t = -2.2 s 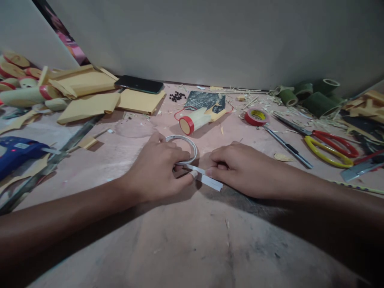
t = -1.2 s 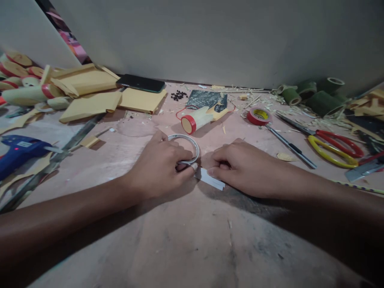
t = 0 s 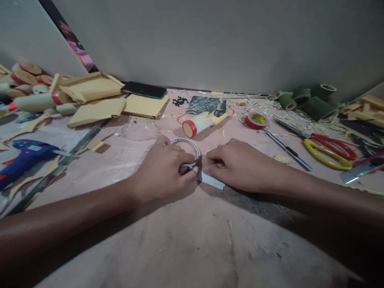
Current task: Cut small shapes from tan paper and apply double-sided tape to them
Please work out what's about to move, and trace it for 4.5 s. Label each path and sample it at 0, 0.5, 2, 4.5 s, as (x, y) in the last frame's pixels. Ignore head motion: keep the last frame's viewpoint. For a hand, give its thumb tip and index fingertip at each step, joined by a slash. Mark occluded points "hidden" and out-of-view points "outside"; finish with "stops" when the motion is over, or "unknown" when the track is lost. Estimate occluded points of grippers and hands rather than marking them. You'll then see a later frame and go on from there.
white double-sided tape roll: (185, 153) (187, 151) (243, 159) (265, 183)
tan paper shape with several tape strips: (212, 180) (212, 168) (239, 210) (250, 246)
left hand: (190, 170)/(186, 175) (193, 163)/(191, 171) (251, 187)/(240, 189) (270, 240)/(249, 219)
right hand: (211, 167)/(219, 176) (206, 172)/(204, 174) (311, 143)/(318, 141) unknown

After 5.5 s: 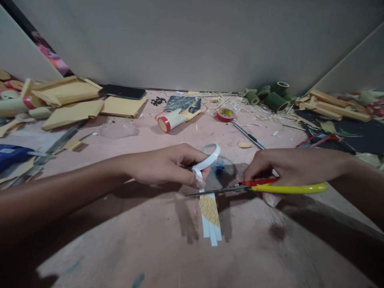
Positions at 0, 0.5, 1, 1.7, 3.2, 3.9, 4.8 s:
white double-sided tape roll: (206, 158) (184, 102) (188, 132) (184, 129) (163, 147) (164, 146) (168, 160)
scissors with red and yellow handles: (261, 186) (239, 160) (239, 140) hidden (277, 126) stops
tan paper shape with several tape strips: (209, 213) (202, 147) stops
left hand: (211, 191)/(199, 185) (184, 131)/(185, 127) (193, 148)/(203, 149) (191, 142)/(192, 149) (169, 159)/(169, 170) (167, 159)/(173, 171) (172, 171)/(165, 182)
right hand: (262, 203)/(255, 197) (235, 172)/(241, 159) (237, 144)/(247, 138) (259, 141)/(256, 138) (194, 179)/(183, 185) (200, 166)/(193, 163) (195, 163)/(203, 168)

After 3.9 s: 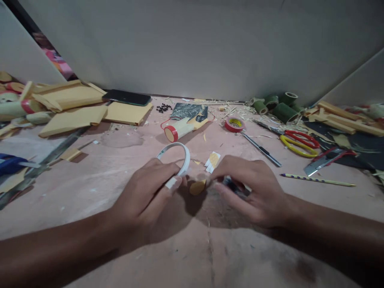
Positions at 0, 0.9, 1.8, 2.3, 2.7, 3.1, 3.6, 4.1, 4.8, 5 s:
white double-sided tape roll: (174, 161) (176, 174) (177, 173) (182, 173) (194, 181) (195, 183) (196, 184) stops
tan paper leaf shape: (197, 187) (197, 187) (197, 187) (207, 179) (218, 189) (221, 191) (222, 189) (223, 188) (223, 194) (223, 198)
left hand: (178, 177)/(183, 190) (180, 187)/(173, 200) (185, 188)/(177, 198) (190, 185)/(181, 199) (205, 196)/(199, 214) (204, 199)/(200, 217) (206, 202)/(197, 222) (207, 199)/(197, 221) (207, 199)/(201, 220) (209, 199)/(204, 221)
right hand: (215, 185)/(207, 181) (206, 178)/(216, 185) (209, 180)/(217, 186) (213, 180)/(222, 179) (215, 195)/(233, 181) (218, 197)/(235, 184) (224, 194)/(239, 187) (225, 193)/(242, 193) (224, 200)/(241, 200) (227, 205)/(243, 205)

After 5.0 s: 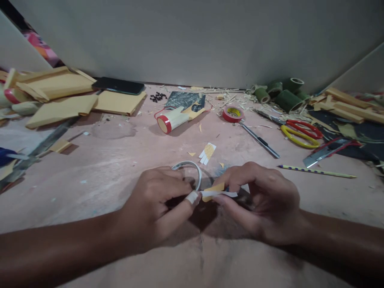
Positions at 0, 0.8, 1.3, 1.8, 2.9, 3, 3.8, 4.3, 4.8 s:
white double-sided tape roll: (186, 178) (194, 201) (234, 225) hidden hidden hidden (196, 235) (146, 185) (153, 175)
tan paper leaf shape: (213, 191) (220, 201) (243, 190) (177, 173) (181, 174) (184, 173) (187, 171) stops
left hand: (199, 192)/(193, 214) (218, 183)/(222, 192) (236, 176)/(247, 190) (176, 173)/(165, 179) (177, 201)/(186, 184) (176, 207)/(188, 180) (195, 212)/(188, 236) (155, 189)/(136, 211) (165, 188)/(153, 205)
right hand: (217, 198)/(233, 199) (231, 197)/(237, 207) (271, 189)/(285, 208) unknown

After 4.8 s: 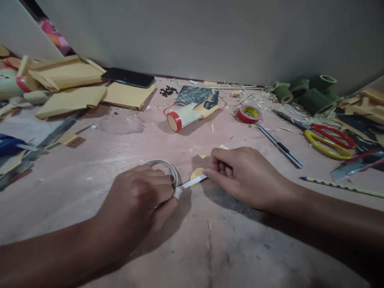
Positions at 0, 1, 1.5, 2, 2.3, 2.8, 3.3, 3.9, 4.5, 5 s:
white double-sided tape roll: (161, 177) (161, 178) (160, 177) (162, 184) (163, 189) (165, 199) (163, 217) (161, 249) (178, 245) (187, 230)
tan paper leaf shape: (197, 174) (197, 174) (197, 174) (201, 177) (203, 179) (207, 182) (207, 185) (214, 186) (213, 191) (217, 175)
left hand: (173, 191)/(159, 210) (175, 198)/(161, 219) (173, 194)/(155, 213) unknown
right hand: (208, 169)/(217, 174) (207, 169)/(215, 173) (206, 169)/(215, 172) (216, 160)/(231, 169) (203, 217)/(192, 181) (204, 189)/(211, 208) (204, 188)/(218, 212) (207, 187)/(222, 206) (198, 205)/(214, 206) (202, 192)/(208, 194)

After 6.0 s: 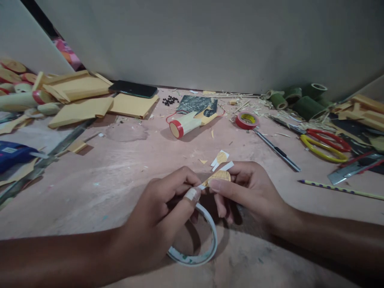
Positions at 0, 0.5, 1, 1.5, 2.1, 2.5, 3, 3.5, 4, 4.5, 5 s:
white double-sided tape roll: (191, 233) (192, 234) (192, 238) (195, 235) (207, 237) (219, 221) (198, 215) (207, 236) (217, 248) outside (177, 207)
scissors with red and yellow handles: (314, 139) (314, 139) (314, 139) (314, 139) (313, 136) (326, 131) (328, 205) (295, 202) (281, 202) (258, 213) (258, 179)
tan paper leaf shape: (218, 178) (219, 179) (221, 187) (226, 181) (239, 197) (242, 158) (222, 156) (242, 170) (221, 163) (221, 163) (209, 174)
left hand: (206, 190)/(211, 205) (206, 192)/(212, 208) (207, 194)/(212, 209) (204, 212)/(225, 206) (213, 194)/(209, 214) (242, 191)/(224, 211) (219, 184)/(229, 188) (223, 196)/(230, 210) (231, 212)/(238, 232) unknown
right hand: (202, 188)/(212, 195) (201, 191)/(212, 197) (210, 181)/(220, 201) (217, 175)/(223, 195) (310, 132)/(315, 128) (315, 127)/(330, 137) (316, 225)/(319, 225) (290, 217)/(305, 219) (273, 230)/(285, 218) (261, 235)/(263, 211) (266, 189)/(263, 176)

